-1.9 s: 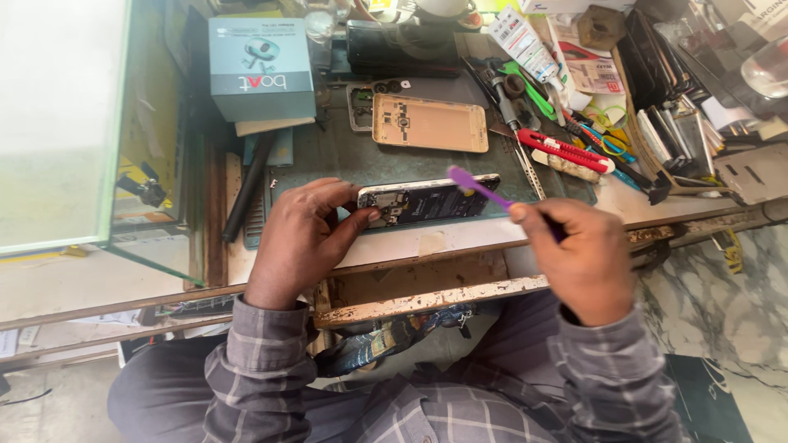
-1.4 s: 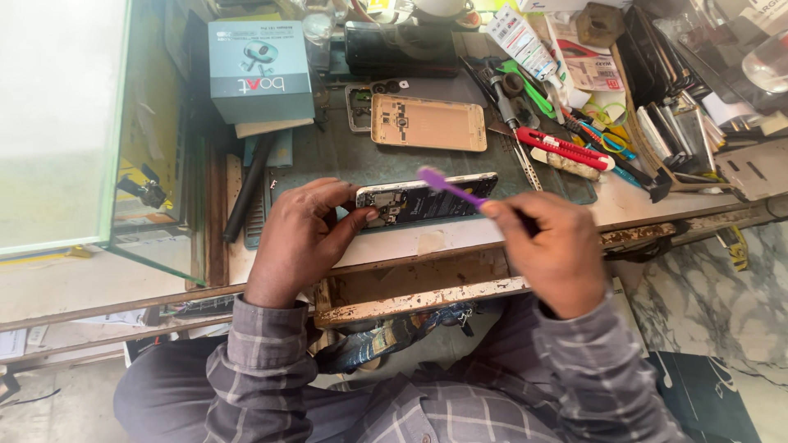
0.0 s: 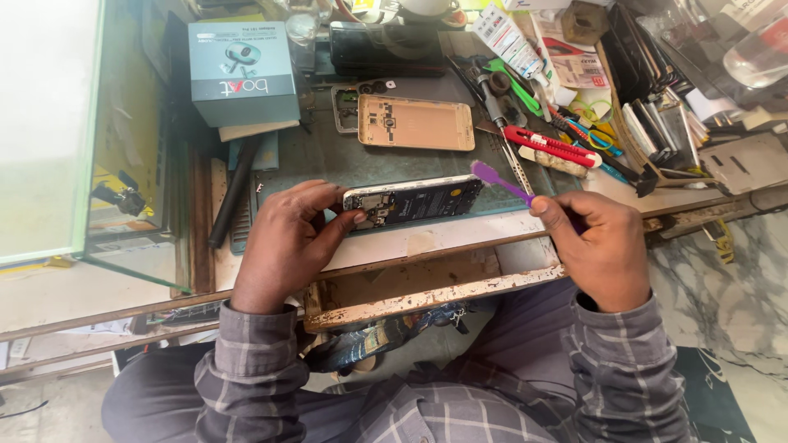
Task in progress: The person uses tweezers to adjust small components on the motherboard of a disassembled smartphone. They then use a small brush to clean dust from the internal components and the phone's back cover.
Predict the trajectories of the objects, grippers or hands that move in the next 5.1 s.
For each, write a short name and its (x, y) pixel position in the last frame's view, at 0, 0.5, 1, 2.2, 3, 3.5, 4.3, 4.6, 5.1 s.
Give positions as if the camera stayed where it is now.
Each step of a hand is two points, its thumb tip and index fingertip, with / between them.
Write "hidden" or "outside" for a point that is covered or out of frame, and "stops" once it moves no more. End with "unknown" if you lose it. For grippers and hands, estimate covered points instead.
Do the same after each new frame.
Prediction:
opened smartphone with exposed battery: (412, 203) (408, 197) (407, 197) (409, 199) (379, 178) (401, 183) (400, 181) (400, 179) (363, 174)
purple toothbrush: (528, 198) (512, 211) (491, 219) (412, 209) (448, 195) (474, 193) (472, 187) (447, 200) (456, 187)
left hand: (360, 217)/(346, 205) (360, 209)/(339, 198) (359, 210)/(339, 194) (359, 213)/(337, 190) (351, 180)/(348, 167) (408, 186)/(396, 163) (405, 186)/(395, 167) (401, 182)/(387, 172) (328, 165)/(320, 153)
right hand: (540, 202)/(550, 210) (518, 215)/(528, 213) (495, 222)/(501, 217) (422, 207)/(434, 202) (455, 200)/(463, 197) (471, 210)/(486, 197) (464, 206)/(480, 194) (454, 209)/(469, 194) (462, 198)/(469, 192)

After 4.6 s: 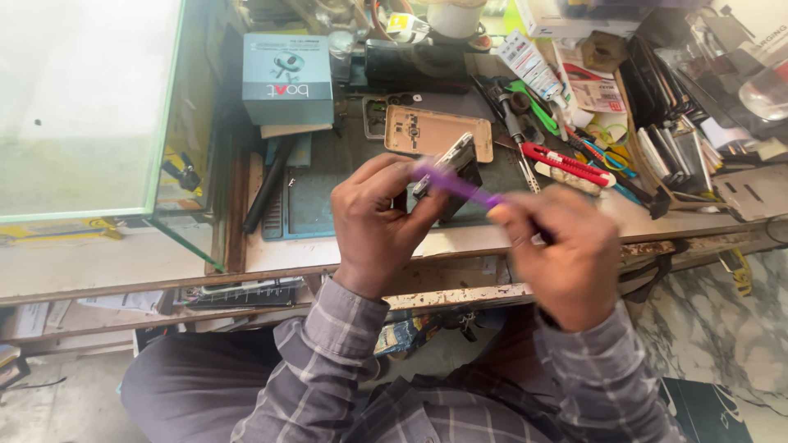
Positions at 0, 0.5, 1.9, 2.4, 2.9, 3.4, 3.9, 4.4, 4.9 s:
opened smartphone with exposed battery: (445, 177) (405, 175) (417, 196) (415, 196) (416, 195) (416, 195) (417, 197) stops
purple toothbrush: (485, 199) (490, 192) (503, 160) (501, 188) (480, 202) (490, 184) (476, 167) (441, 200) (434, 211)
left hand: (446, 181)/(433, 171) (375, 165)/(368, 155) (381, 197)/(350, 169) (370, 190)/(356, 160) (377, 195)/(369, 159) (377, 190)/(362, 163) (362, 182)/(359, 160) (363, 189)/(359, 174) (363, 190)/(359, 181)
right hand: (492, 206)/(505, 195) (494, 202)/(499, 198) (477, 192)/(479, 184) (478, 204)/(469, 189) (458, 218)/(451, 202) (471, 202)/(475, 188) (477, 205)/(478, 182) (466, 225)/(451, 211) (478, 233)/(446, 216)

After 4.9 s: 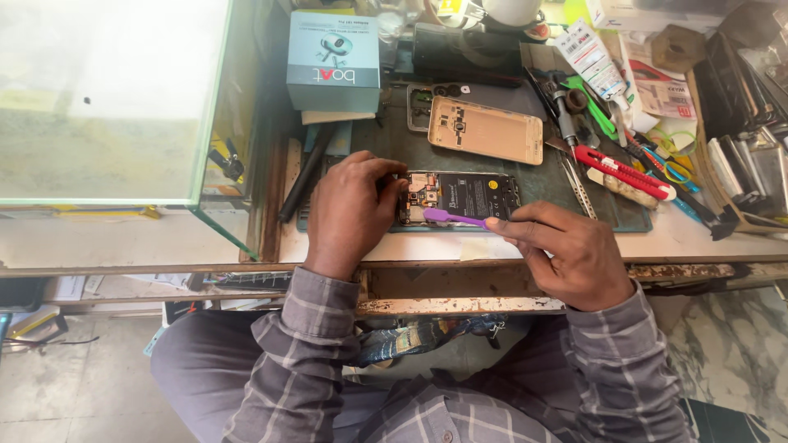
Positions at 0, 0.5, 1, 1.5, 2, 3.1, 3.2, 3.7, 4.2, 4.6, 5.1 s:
purple toothbrush: (483, 223) (477, 227) (470, 224) (535, 189) (528, 182) (528, 167) stops
perforated metal tweezers: (579, 191) (579, 191) (579, 191) (579, 191) (579, 191) (599, 187) (632, 160) (552, 172) (485, 197) (485, 178) (470, 171)
right hand: (519, 238)/(487, 217) (505, 241)/(486, 223) (495, 239)/(480, 222) (543, 204)/(543, 184) (541, 197)/(542, 189) (600, 194)/(609, 180) (613, 188)/(631, 160) (521, 175)/(502, 158) (457, 204)/(451, 191) (456, 197)/(455, 190) (447, 188)/(459, 182)

